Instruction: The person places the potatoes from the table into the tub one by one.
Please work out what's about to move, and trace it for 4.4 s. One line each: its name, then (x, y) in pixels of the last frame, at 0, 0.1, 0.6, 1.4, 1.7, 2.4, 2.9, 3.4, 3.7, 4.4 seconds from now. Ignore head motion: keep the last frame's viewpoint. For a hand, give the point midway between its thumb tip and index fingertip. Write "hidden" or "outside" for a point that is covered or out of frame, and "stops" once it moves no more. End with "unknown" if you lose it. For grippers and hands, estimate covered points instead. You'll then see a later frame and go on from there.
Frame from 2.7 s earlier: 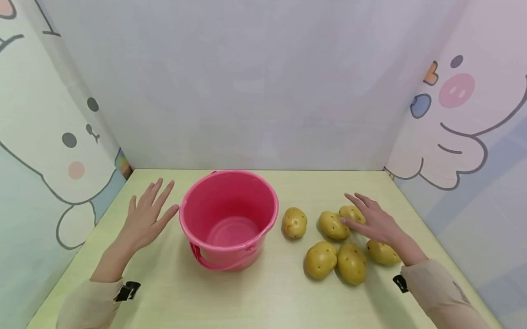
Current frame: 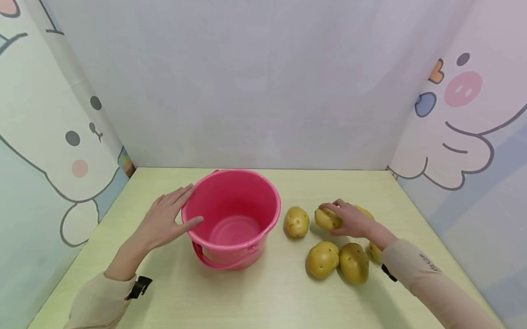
yellow potato: (329, 218) (329, 217) (328, 208) (322, 191) (316, 186) (284, 176) (260, 170) (239, 176) (234, 182) (229, 190)
right hand: (327, 223) (328, 221) (328, 213) (321, 195) (314, 191) (282, 180) (255, 176) (235, 182) (227, 187) (220, 195)

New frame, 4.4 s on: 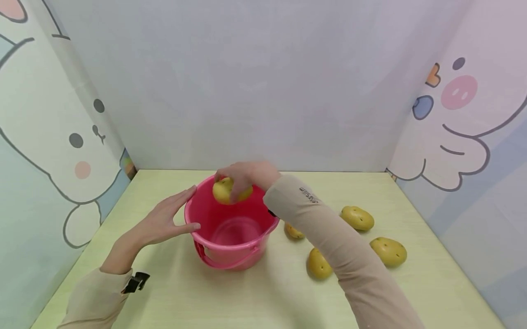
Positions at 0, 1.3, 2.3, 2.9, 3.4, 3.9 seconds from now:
yellow potato: (231, 191) (231, 233) stops
right hand: (222, 195) (250, 181) (291, 201) (295, 221) (294, 231) (293, 234)

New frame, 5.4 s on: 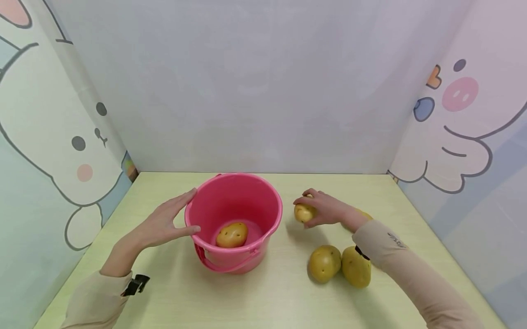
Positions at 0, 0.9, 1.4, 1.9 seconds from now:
yellow potato: (306, 211) (319, 188) (309, 177) hidden
right hand: (301, 218) (314, 193) (302, 185) unknown

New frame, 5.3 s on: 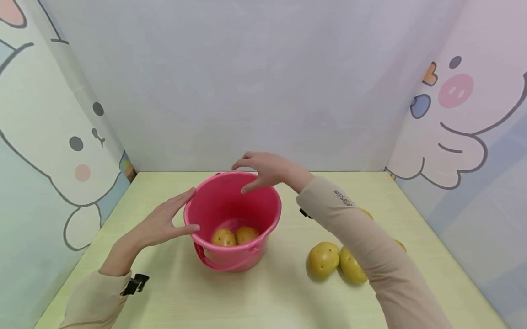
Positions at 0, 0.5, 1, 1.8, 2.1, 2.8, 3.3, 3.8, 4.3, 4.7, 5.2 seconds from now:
yellow potato: (366, 214) (366, 214) (366, 214) (366, 214) (366, 214) (366, 214) (349, 213) (349, 213) (349, 209) (344, 207) (335, 205)
right hand: (238, 183) (263, 177) (288, 182) (324, 192) (336, 199) (348, 216) (349, 218) (350, 218) (351, 215) (346, 213) (339, 214)

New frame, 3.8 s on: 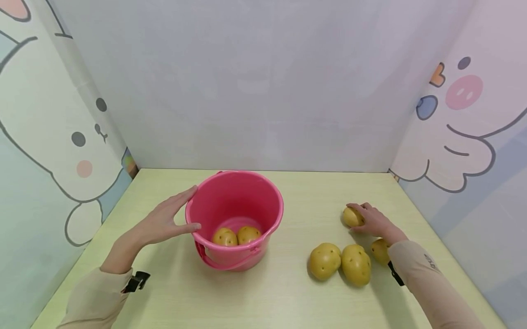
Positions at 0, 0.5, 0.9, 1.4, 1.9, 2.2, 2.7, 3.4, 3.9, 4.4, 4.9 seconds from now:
yellow potato: (355, 217) (356, 213) (352, 212) (346, 212) (338, 214) (334, 214) (332, 207) (325, 198) (315, 192) (301, 187) (286, 185)
right hand: (353, 220) (354, 216) (349, 214) (342, 215) (334, 217) (331, 218) (328, 214) (320, 206) (311, 200) (297, 195) (281, 194)

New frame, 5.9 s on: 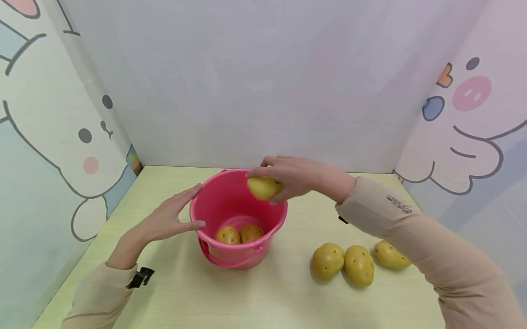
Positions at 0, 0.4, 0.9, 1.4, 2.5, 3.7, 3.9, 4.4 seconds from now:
yellow potato: (265, 186) (258, 184) (249, 180) (244, 181) (242, 217) stops
right hand: (259, 193) (253, 192) (243, 188) (233, 189) (233, 189) (279, 178) (287, 185) (297, 204)

